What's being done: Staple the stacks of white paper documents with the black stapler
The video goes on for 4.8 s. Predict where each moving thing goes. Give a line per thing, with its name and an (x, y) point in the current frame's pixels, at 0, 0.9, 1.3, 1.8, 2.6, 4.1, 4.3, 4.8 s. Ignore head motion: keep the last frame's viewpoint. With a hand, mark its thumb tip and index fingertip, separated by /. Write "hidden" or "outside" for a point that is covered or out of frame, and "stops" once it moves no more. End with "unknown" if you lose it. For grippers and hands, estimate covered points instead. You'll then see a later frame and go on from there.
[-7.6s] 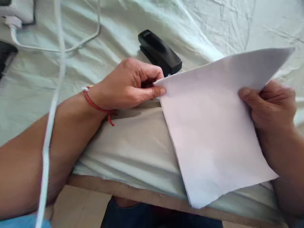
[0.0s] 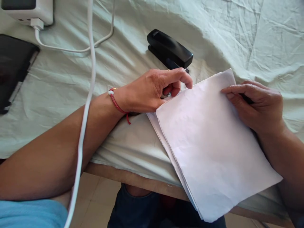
stack of white papers: (215, 144) (215, 143) (215, 143) (215, 145) (216, 145) (213, 146) (213, 144) (217, 134)
left hand: (180, 103)/(188, 99) (176, 98)/(177, 97) (177, 98)/(177, 99) (180, 98)/(180, 97) (168, 108)/(185, 106) (162, 105)/(158, 119) (163, 108)/(155, 117) (179, 102)/(171, 99)
right hand: (228, 95)/(221, 94) (229, 96)/(222, 94) (228, 95)/(222, 94) (229, 96)/(223, 95) (228, 97)/(222, 96) (226, 104)/(234, 79) (221, 109)/(233, 78) (235, 100)/(248, 88)

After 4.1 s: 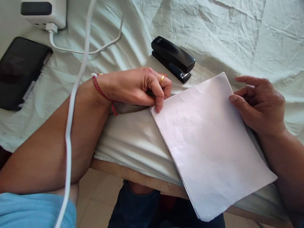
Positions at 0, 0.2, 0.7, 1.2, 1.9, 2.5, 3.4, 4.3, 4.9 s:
stack of white papers: (213, 144) (213, 142) (217, 133) (220, 134) hidden hidden (233, 142) (237, 139) (237, 142)
left hand: (163, 103)/(158, 116) (163, 106)/(156, 115) (179, 100)/(171, 97) (177, 97)/(155, 93) (181, 82)/(169, 88) (178, 90)/(190, 48) (174, 90)/(189, 67) (177, 89)/(193, 69) (177, 87)/(192, 69)
right hand: (226, 103)/(234, 78) (222, 108)/(233, 78) (235, 99)/(248, 88) (233, 97)/(237, 99) unknown

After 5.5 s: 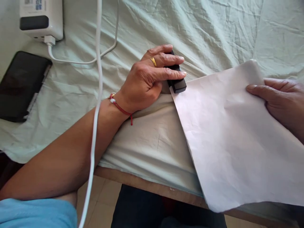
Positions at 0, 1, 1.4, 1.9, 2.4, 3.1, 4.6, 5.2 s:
stack of white papers: (237, 136) (231, 136) (227, 135) (227, 132) (227, 128) (228, 129) (226, 132) (226, 132)
black stapler: (175, 70) (157, 64) stops
left hand: (165, 77)/(188, 78) (178, 72)/(177, 75) (192, 105)/(191, 74) (185, 96)/(177, 96) (189, 106)/(177, 100) (181, 101)/(169, 104) (186, 91)/(167, 102) (180, 103)/(170, 104)

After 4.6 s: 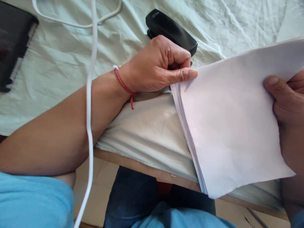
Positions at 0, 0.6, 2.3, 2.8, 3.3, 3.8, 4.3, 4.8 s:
stack of white papers: (235, 124) (235, 124) (228, 126) (228, 128) (227, 123) (228, 126) (229, 122) (232, 118)
left hand: (199, 73)/(175, 83) (191, 86)/(180, 86) (201, 85)/(195, 75) (194, 85)/(199, 84) (193, 79)/(196, 80) (204, 84)/(176, 82) (199, 88)/(195, 73) (196, 92)/(183, 79)
right hand: (263, 82)/(264, 79) (263, 83)/(265, 83) (263, 81)/(257, 93) unknown

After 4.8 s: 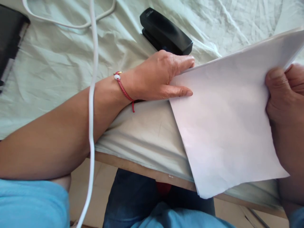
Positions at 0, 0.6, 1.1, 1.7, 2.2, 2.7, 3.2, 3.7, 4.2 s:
stack of white papers: (229, 120) (226, 120) (227, 122) (226, 124) (225, 126) (227, 121) (227, 121) (229, 123) hidden
black stapler: (166, 33) (166, 33) (166, 33) (166, 33) (166, 33) (166, 33) (171, 43) (183, 53) (184, 53)
left hand: (194, 95)/(181, 82) (191, 80)/(182, 79) (191, 82)/(186, 81) (198, 92)/(178, 86) (195, 101)/(210, 67) (193, 88)/(191, 82) (165, 39)/(179, 20) (184, 88)/(204, 41) (181, 83)/(205, 48)
right hand: (268, 72)/(266, 87) (258, 81)/(251, 82) (257, 83)/(265, 99) (259, 85)/(260, 98) (252, 88)/(257, 101) (262, 80)/(263, 94) (254, 79)/(255, 89) (249, 81)/(253, 91) unknown

